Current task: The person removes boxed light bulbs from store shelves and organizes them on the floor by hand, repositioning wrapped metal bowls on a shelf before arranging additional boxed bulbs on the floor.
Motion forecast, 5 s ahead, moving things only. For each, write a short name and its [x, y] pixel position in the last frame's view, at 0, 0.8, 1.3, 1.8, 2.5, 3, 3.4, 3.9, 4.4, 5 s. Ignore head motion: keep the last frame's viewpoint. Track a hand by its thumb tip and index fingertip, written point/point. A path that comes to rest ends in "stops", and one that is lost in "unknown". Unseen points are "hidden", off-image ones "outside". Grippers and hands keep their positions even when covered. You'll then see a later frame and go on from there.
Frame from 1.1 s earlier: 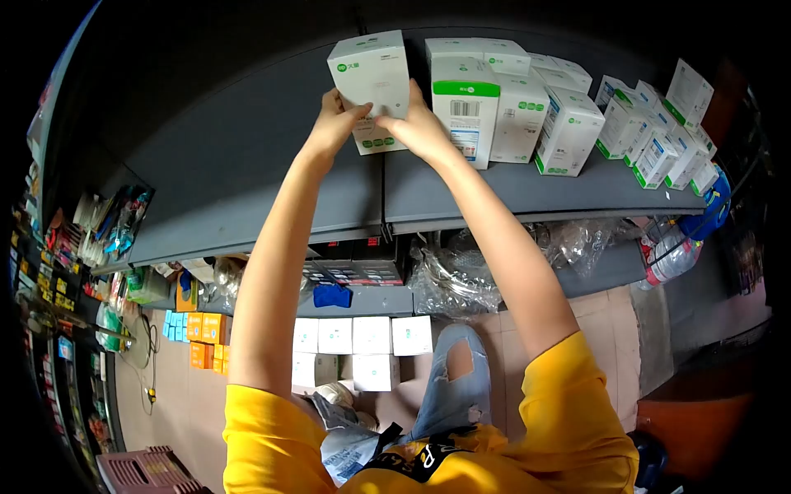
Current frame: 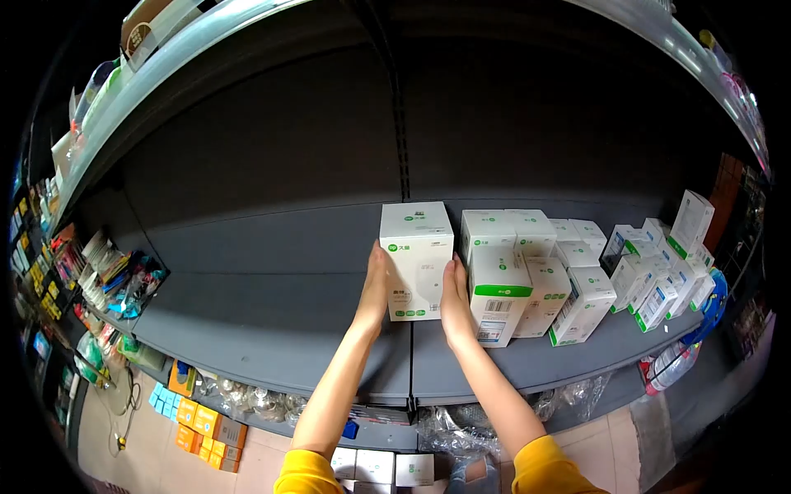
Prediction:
white light bulb box with green logo: [417, 259] [353, 372] [273, 475] [384, 487] outside outside outside outside outside outside
left hand: [386, 253]/[386, 249] [306, 377]/[317, 339] [242, 446]/[256, 401] outside/[338, 467] outside outside outside outside outside [342, 445]/[348, 442]
right hand: [447, 267]/[454, 258] [424, 394]/[436, 348] [375, 466]/[377, 412] outside/[460, 477] outside outside outside outside outside [420, 493]/[416, 481]

